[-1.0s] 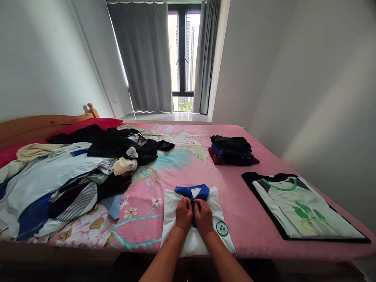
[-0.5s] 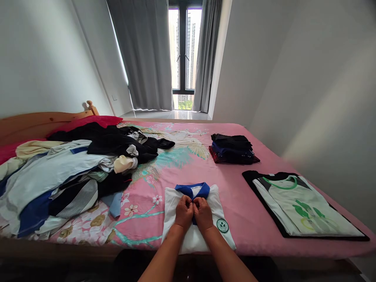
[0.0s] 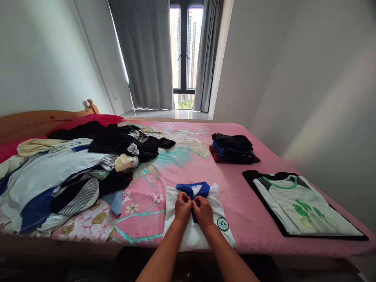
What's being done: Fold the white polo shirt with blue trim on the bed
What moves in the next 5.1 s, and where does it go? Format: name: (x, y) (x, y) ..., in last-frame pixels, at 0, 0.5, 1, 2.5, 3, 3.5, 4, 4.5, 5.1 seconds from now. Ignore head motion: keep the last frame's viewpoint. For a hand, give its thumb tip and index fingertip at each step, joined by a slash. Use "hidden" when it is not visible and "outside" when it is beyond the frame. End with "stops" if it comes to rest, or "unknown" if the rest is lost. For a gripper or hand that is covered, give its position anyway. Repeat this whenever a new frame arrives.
left hand: (189, 200)/(188, 198) (189, 201)/(187, 197) (189, 202)/(188, 198) (190, 203)/(189, 202) (192, 199)/(189, 201) (180, 194)/(180, 196) (178, 191)/(180, 193) (188, 197)/(192, 196) (188, 198)/(192, 197)
right hand: (195, 201)/(194, 202) (194, 201)/(194, 203) (195, 201)/(194, 204) (194, 202)/(194, 203) (196, 194)/(196, 200) (192, 195)/(188, 188) (198, 199)/(194, 193) (203, 196)/(200, 190) (189, 206)/(187, 209)

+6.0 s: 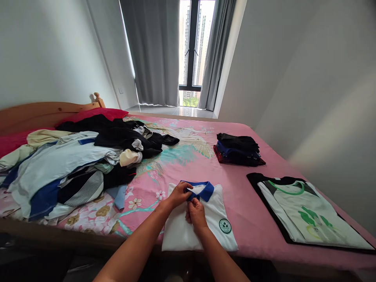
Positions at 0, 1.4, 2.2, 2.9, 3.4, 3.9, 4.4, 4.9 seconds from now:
left hand: (190, 194)/(193, 190) (187, 201)/(189, 201) (178, 202)/(184, 196) (184, 203)/(183, 190) (170, 225)/(166, 215) (170, 239)/(165, 244) (171, 240)/(168, 248) (169, 235)/(170, 230)
right hand: (188, 200)/(189, 205) (189, 202)/(189, 203) (218, 219)/(216, 216) (201, 202)/(205, 190) (234, 233)/(235, 241) (233, 238)/(231, 238) (230, 237)/(231, 247) (238, 232)/(235, 226)

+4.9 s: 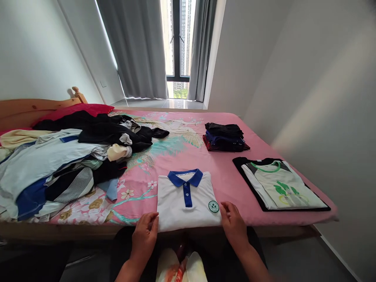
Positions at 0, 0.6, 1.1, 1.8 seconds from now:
white polo shirt with blue trim: (187, 200) (186, 200) (186, 202) (199, 196)
left hand: (159, 217)/(160, 214) (177, 211)/(174, 196) (167, 192)/(164, 192) (183, 185)/(183, 184)
right hand: (220, 208)/(218, 203) (200, 198)/(202, 185) (209, 189)/(210, 188) (221, 184)/(218, 180)

